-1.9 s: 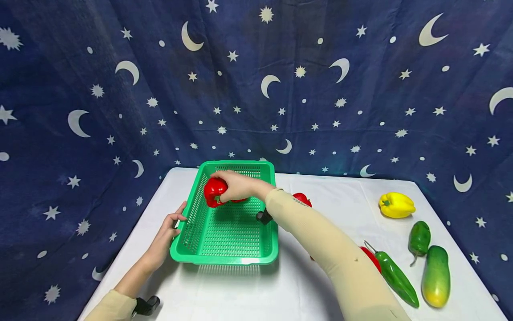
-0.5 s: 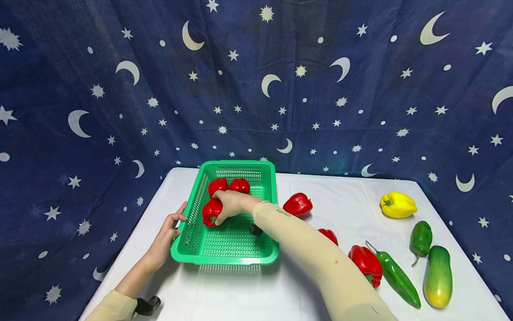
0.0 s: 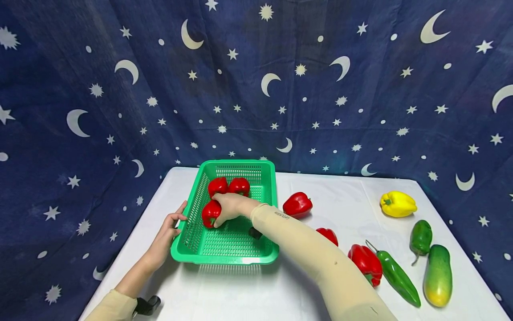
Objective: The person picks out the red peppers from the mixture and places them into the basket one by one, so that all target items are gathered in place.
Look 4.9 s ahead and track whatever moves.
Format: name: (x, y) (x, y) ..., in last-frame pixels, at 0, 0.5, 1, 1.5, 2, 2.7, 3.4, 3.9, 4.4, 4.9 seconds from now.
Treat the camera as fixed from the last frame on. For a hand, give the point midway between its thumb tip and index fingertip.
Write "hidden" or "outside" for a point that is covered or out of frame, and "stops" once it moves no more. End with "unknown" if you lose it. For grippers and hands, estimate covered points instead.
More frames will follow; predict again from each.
red bell pepper: (297, 205) (297, 205) (297, 205) (297, 205) (297, 205) (297, 205) (297, 205) (299, 206) (305, 206) (312, 204)
right hand: (214, 211) (219, 210) (222, 206) (239, 194) (264, 185) (295, 191) (305, 201) (302, 204) (309, 203) (318, 201)

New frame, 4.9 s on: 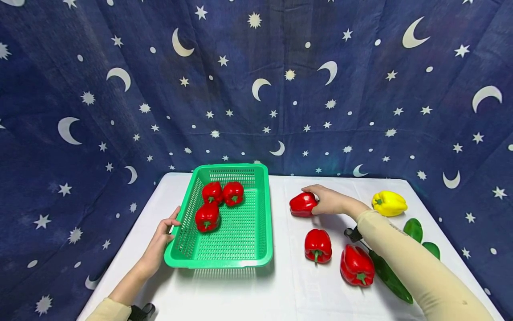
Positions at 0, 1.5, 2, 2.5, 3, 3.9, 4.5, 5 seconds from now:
red bell pepper: (303, 205) (304, 208) (303, 208) (303, 208) (303, 208) (306, 195) (289, 182) (270, 184)
right hand: (310, 202) (302, 205) (306, 205) (305, 206) (304, 207) (307, 193) (289, 180) (270, 181)

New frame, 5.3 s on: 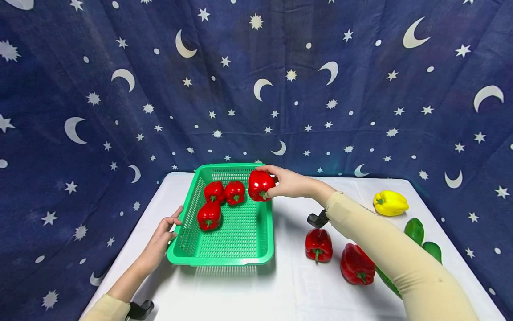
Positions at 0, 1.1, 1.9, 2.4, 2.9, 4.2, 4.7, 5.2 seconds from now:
red bell pepper: (261, 185) (229, 198) (228, 212) (229, 213) stops
right hand: (262, 183) (229, 197) (228, 210) (229, 212) (233, 218) (234, 214) (241, 195) (251, 187)

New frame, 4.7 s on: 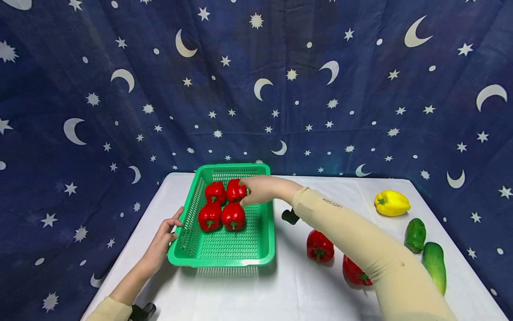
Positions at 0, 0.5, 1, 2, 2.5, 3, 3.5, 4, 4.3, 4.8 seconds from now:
right hand: (241, 196) (251, 187) (265, 190) (296, 214) (307, 228) (316, 238) (318, 242) (321, 242) stops

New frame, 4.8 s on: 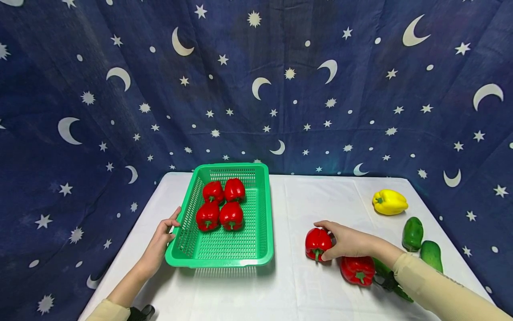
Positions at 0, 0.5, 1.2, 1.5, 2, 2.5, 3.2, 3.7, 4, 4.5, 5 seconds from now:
red bell pepper: (318, 244) (318, 244) (318, 244) (318, 244) (318, 243) (317, 237) (299, 206) (265, 200) (245, 207) (219, 215) (210, 229)
right hand: (321, 243) (320, 244) (320, 244) (320, 244) (320, 243) (318, 235) (300, 205) (265, 199) (245, 205) (220, 214) (211, 228)

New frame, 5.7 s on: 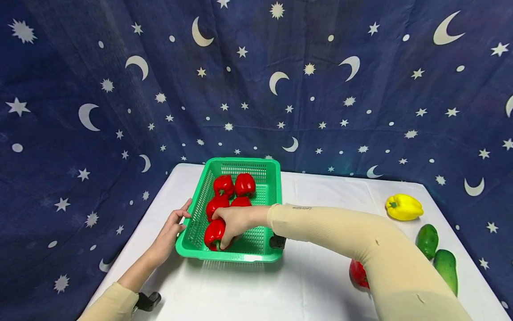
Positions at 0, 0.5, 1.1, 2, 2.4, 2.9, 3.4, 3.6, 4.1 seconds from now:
right hand: (217, 235) (216, 238) (217, 238) (220, 238) (225, 230) (231, 225) (245, 213) (257, 210) (295, 212)

